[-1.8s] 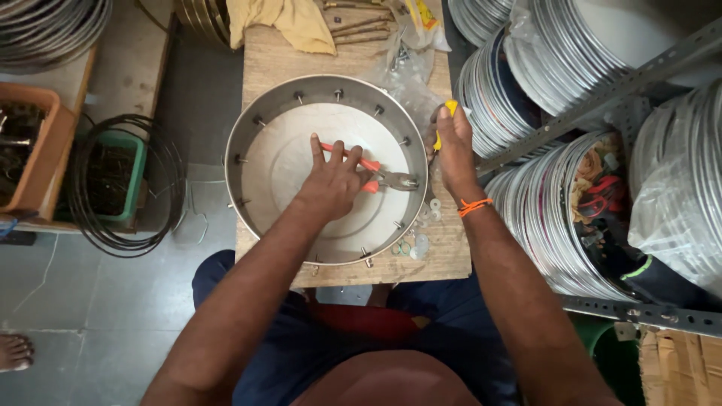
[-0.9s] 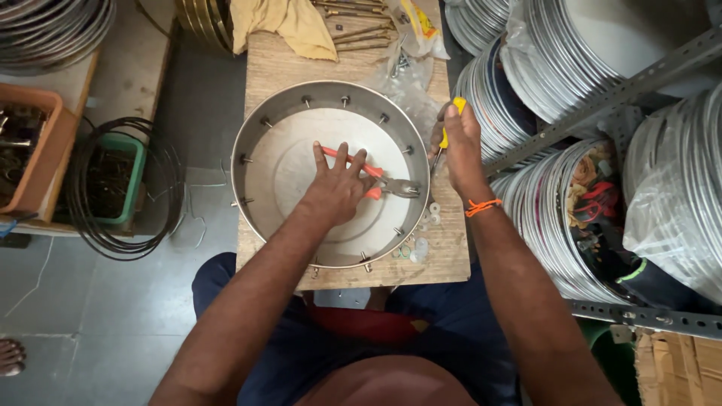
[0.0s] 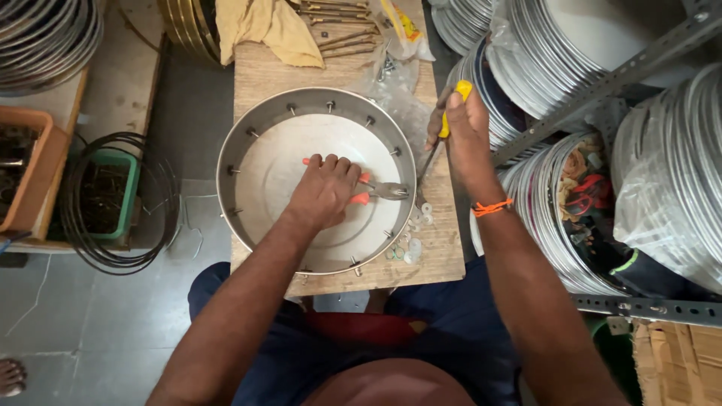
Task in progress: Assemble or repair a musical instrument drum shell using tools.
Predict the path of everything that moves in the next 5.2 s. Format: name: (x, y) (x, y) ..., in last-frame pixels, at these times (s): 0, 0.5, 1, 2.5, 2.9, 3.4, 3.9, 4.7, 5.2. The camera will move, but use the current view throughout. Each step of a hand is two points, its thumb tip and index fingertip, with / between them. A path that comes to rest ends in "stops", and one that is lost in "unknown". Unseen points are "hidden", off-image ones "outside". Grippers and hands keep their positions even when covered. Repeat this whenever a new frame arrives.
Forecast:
round steel drum shell with lugs: (317, 180) (314, 193) (309, 181) (297, 185) (299, 181) (297, 182) (298, 178) stops
red-handled pliers: (365, 188) (364, 205) (360, 192) (343, 193) (340, 185) (338, 179) (333, 174) (337, 176) (340, 175)
yellow-handled screwdriver: (442, 136) (442, 123) (431, 99) (419, 139) (422, 137) (416, 167) (403, 181) (401, 199) (399, 198)
left hand: (348, 196)/(351, 176) (349, 214)/(351, 189) (335, 208)/(343, 178) (323, 206)/(337, 174) (322, 199)/(337, 167) (329, 191)/(338, 165) (324, 188)/(330, 163) (329, 191)/(336, 165) (331, 189)/(339, 163)
right hand: (456, 95)/(443, 105) (453, 72)/(440, 82) (436, 48)/(428, 42) (425, 149)/(422, 120) (415, 146)/(422, 126) (415, 172)/(417, 151) (406, 182)/(407, 183) (405, 200)/(401, 214) (404, 200)/(400, 216)

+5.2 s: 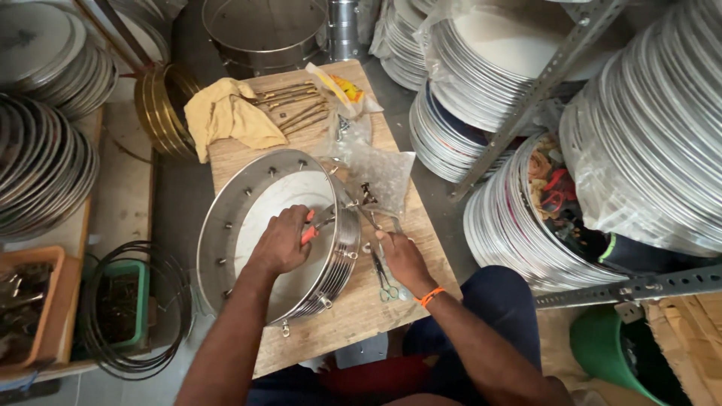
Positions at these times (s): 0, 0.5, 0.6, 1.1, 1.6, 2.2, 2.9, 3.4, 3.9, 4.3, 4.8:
round steel drum shell with lugs: (278, 237) (277, 237) (274, 238) (277, 231) (279, 237) (285, 218) (283, 216) (278, 202) (275, 203) (277, 224) (287, 211)
red-handled pliers: (312, 226) (313, 228) (313, 228) (310, 225) (280, 229) (346, 351) (343, 300) (351, 290) stops
yellow-handled screwdriver: (377, 230) (377, 232) (376, 233) (379, 232) (385, 235) (391, 231) (389, 230) (394, 234) (420, 234) (473, 235) (479, 238)
left hand: (307, 241)/(308, 215) (307, 244)/(307, 218) (306, 247)/(307, 221) (297, 246)/(300, 223) (272, 235)/(271, 229) (349, 365)/(341, 346) (355, 323)/(354, 299) (319, 244)/(306, 244) (310, 242)/(299, 248) (356, 262)/(344, 264) (369, 256)/(361, 221)
right hand: (380, 232)/(384, 247) (378, 240)/(382, 245) (380, 236)/(383, 251) (381, 235)/(386, 253) (384, 241)/(387, 246) (387, 237)/(388, 243) (387, 238)/(390, 245) (392, 242)/(392, 249) (421, 240)/(417, 243) (478, 247)/(486, 220) (505, 230)/(513, 216)

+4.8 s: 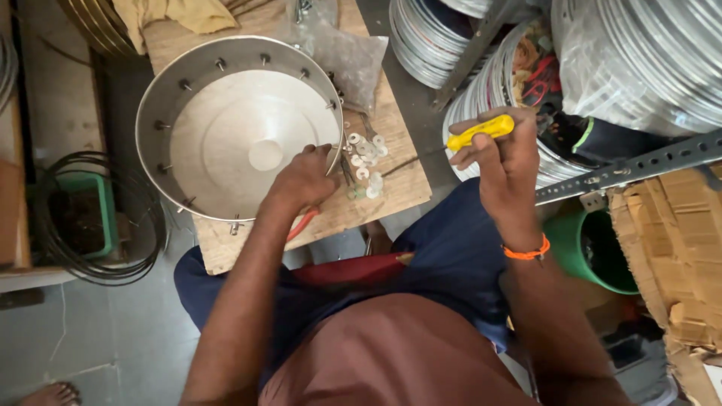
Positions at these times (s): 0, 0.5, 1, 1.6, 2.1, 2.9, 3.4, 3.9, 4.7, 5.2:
round steel drum shell with lugs: (240, 129) (243, 128) (242, 126) (251, 126) (242, 124) (233, 124) (241, 134) (228, 140) (233, 148) (230, 162)
yellow-handled screwdriver: (450, 144) (419, 103) (388, 91) (357, 36) (377, 93) (354, 185) (291, 72) (262, 36) (295, 26) (307, 53)
left hand: (335, 178)/(326, 143) (343, 170)/(338, 130) (343, 172)/(341, 134) (331, 182)/(334, 136) (315, 185)/(332, 143) (320, 151)/(325, 107) (328, 164)/(321, 126) (327, 154)/(326, 161) (323, 179)/(324, 185) (313, 186)/(314, 193)
right hand: (478, 134)/(486, 119) (445, 86)/(455, 72) (408, 73)/(419, 58) outside/(357, 9) (385, 70)/(383, 68) (361, 243)/(375, 227) (271, 95)/(285, 49) (245, 54)/(257, 23) outside (291, 2)/outside

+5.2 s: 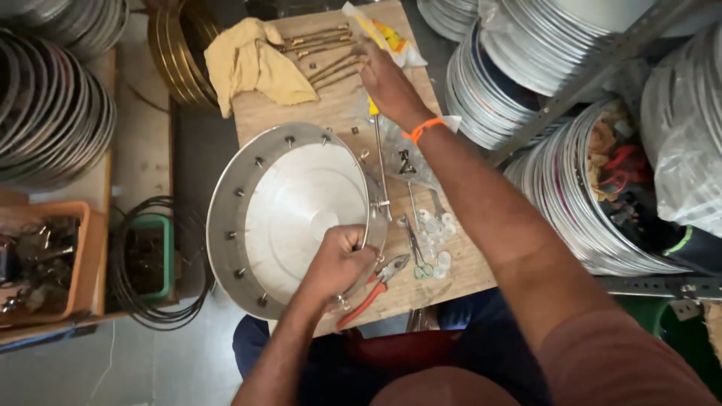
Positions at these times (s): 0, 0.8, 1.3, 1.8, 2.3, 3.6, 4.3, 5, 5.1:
round steel drum shell with lugs: (293, 221) (302, 207) (299, 207) (298, 203) (299, 209) (308, 218) (315, 239) (312, 234) (309, 232)
yellow-handled screwdriver: (373, 113) (392, 123) (398, 130) (400, 152) (403, 136) (414, 199) (418, 240) (476, 226) (483, 222)
left hand: (373, 250)/(374, 257) (372, 254)/(380, 256) (374, 244)/(377, 250) (361, 244)/(360, 251) (324, 239)/(321, 246) (353, 226)/(357, 228) (374, 237)/(366, 249) (365, 249)/(370, 248) (370, 250)/(374, 250)
right hand: (363, 67)/(358, 47) (370, 103)/(380, 101) (381, 109)/(388, 112) (389, 137)/(401, 138) (401, 156)/(404, 128) (414, 200)/(415, 201) (419, 237)/(422, 256) (478, 229)/(473, 241) (485, 228)/(478, 243)

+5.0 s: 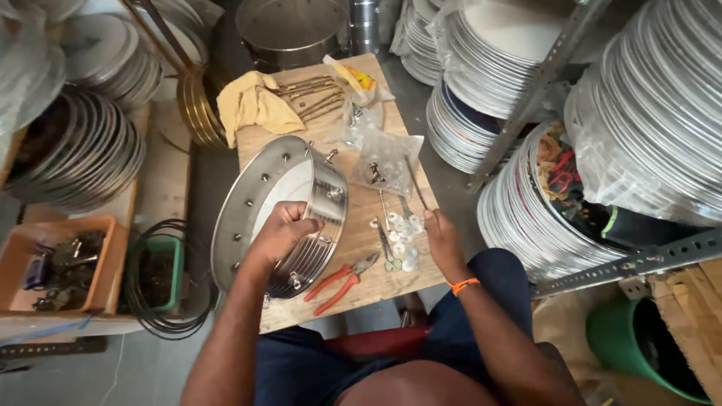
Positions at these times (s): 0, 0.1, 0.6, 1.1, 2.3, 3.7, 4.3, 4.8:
round steel drum shell with lugs: (280, 217) (277, 215) (283, 218) (300, 214) (296, 224) stops
yellow-handled screwdriver: (428, 211) (433, 207) (449, 235) (444, 246) hidden hidden (442, 258) (443, 253)
left hand: (319, 225)/(324, 225) (323, 226)/(328, 226) (352, 228)/(346, 235) (367, 255)/(361, 254) outside/(243, 405) outside/(217, 372) (225, 392)/(206, 363) (292, 305)/(272, 290)
right hand: (428, 213)/(428, 225) (433, 211)/(432, 227) (452, 237)/(448, 257) (446, 236)/(442, 254) unknown

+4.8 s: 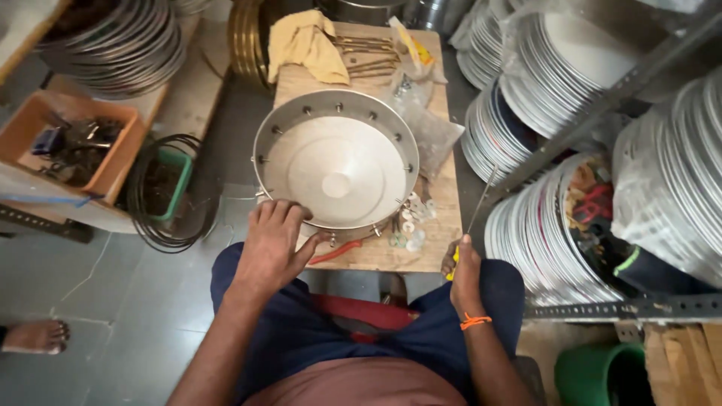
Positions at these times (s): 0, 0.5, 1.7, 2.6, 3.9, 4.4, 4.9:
yellow-handled screwdriver: (459, 250) hidden (503, 274) (502, 258) (503, 162) (490, 156) (467, 125)
left hand: (319, 238)/(307, 217) (363, 241)/(355, 215) (384, 232)/(391, 217) (384, 224)/(388, 219) (395, 214)/(406, 196) (400, 218)/(409, 196) (398, 212)/(405, 201)
right hand: (468, 237)/(453, 251) (439, 279)/(437, 289) (496, 284)/(509, 267) (505, 269)/(518, 249) (534, 139)/(542, 133) (512, 132)/(521, 126) (473, 100)/(494, 74)

